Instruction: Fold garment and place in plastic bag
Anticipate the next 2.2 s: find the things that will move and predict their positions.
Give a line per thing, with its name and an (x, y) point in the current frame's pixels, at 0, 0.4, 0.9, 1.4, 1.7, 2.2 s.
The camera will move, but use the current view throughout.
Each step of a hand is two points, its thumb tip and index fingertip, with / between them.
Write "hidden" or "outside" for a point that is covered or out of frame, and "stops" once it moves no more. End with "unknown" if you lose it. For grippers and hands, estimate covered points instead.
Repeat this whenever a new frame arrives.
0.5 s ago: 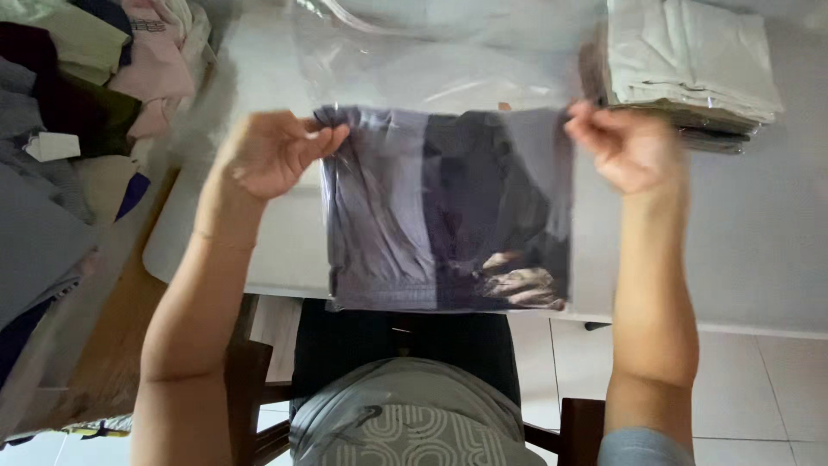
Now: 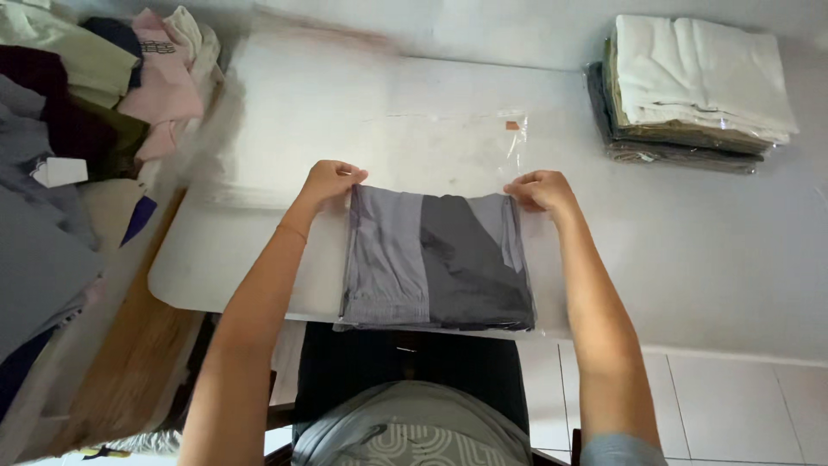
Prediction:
left hand: (369, 172)/(356, 171) (363, 165)/(359, 167) (369, 169)/(361, 161) (376, 171)/(371, 159) (373, 170)/(373, 152) (366, 191)/(362, 174)
right hand: (504, 188)/(515, 185) (510, 178)/(518, 175) (514, 176)/(521, 174) (508, 183)/(513, 173) (507, 180)/(509, 168) (517, 202)/(518, 188)

